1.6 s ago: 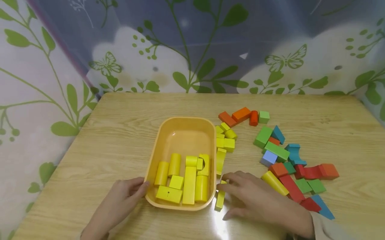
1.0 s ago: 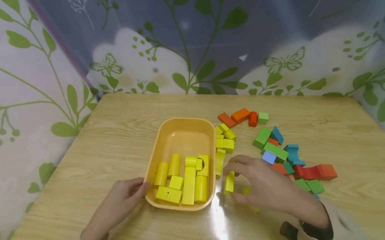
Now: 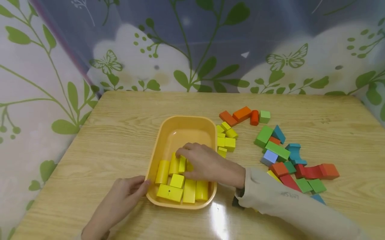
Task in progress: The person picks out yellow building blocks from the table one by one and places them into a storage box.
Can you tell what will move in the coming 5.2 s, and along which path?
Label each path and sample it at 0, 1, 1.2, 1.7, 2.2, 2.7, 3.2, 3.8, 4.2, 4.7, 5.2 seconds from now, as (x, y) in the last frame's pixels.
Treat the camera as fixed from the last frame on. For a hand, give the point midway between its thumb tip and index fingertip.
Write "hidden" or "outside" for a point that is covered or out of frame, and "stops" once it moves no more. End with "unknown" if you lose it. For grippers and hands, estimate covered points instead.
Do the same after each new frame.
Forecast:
small yellow block: (248, 191) (248, 191) (251, 190) (247, 190) (224, 154) (198, 148) (201, 152) (205, 150) stops
long yellow cylinder: (273, 176) (273, 176) (273, 176) (273, 176) (273, 176) (273, 176) (273, 176) (273, 176) (272, 182) (247, 157) (184, 142)
right hand: (181, 164) (239, 175) (245, 194) (240, 188) (219, 153) (196, 145) (202, 151) (253, 156) (264, 180) (237, 153) (181, 142)

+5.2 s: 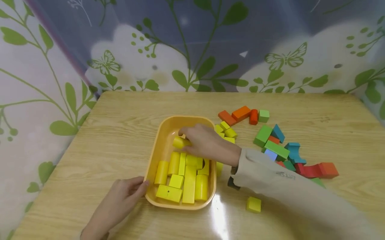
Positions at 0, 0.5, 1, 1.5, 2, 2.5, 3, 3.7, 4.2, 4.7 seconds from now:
long yellow cylinder: (183, 143) (187, 150) stops
yellow cube: (254, 205) (254, 205) (254, 205) (253, 204) (250, 198) (184, 139) (172, 143) (172, 150) stops
right hand: (180, 142) (185, 145) (205, 135) (243, 195) (245, 194) (181, 143) (171, 145) (174, 150) (192, 128) (227, 131)

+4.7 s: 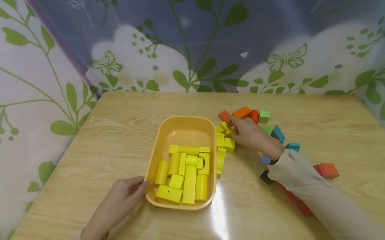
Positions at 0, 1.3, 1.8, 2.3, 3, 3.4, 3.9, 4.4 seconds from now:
short yellow cylinder: (230, 133) (163, 156) stops
yellow arch block: (221, 161) (221, 161) (221, 161) (221, 161) (219, 160) (221, 155) (223, 157) (218, 135)
right hand: (227, 131) (167, 155) (177, 143) (199, 129) (213, 157) (213, 154) (215, 151) (210, 135)

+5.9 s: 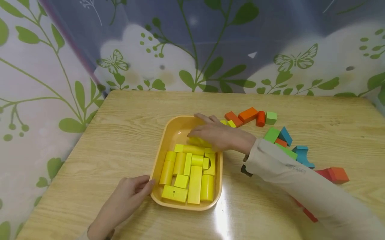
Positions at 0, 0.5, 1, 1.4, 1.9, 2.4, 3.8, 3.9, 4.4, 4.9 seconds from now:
yellow cube: (239, 139) (239, 139) (239, 139) (239, 137) (194, 126) (175, 140) stops
small yellow block: (226, 132) (226, 132) (226, 132) (226, 132) hidden hidden (226, 133) (227, 134) (228, 138) (221, 119)
right hand: (201, 138) (203, 142) (226, 124) (234, 139) (191, 127) (175, 139) (223, 134) (224, 136) (223, 142) (216, 123)

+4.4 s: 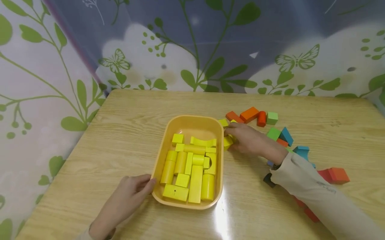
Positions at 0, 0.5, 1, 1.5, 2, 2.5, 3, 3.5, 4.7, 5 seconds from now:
small yellow block: (229, 137) (222, 118) (187, 136) stops
yellow cube: (227, 143) (227, 143) (227, 144) (228, 145) (228, 146) (223, 121) (202, 134) (199, 132) (205, 134) (205, 134)
small yellow rectangular block: (233, 121) (233, 121) (233, 121) (233, 121) (233, 121) (233, 121) (233, 121) (233, 121) (229, 113) (216, 126)
right hand: (224, 142) (217, 123) (184, 137) (201, 131) (226, 144) (225, 125) (208, 131) (200, 134) (224, 116) (214, 129)

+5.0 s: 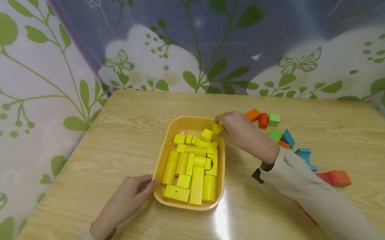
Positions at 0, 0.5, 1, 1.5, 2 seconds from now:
small yellow rectangular block: (218, 127) (213, 135) (214, 136) (214, 136) hidden
small yellow block: (225, 124) (225, 124) (225, 124) (228, 119) (196, 128)
right hand: (215, 130) (213, 135) (220, 128) (223, 121) (193, 129)

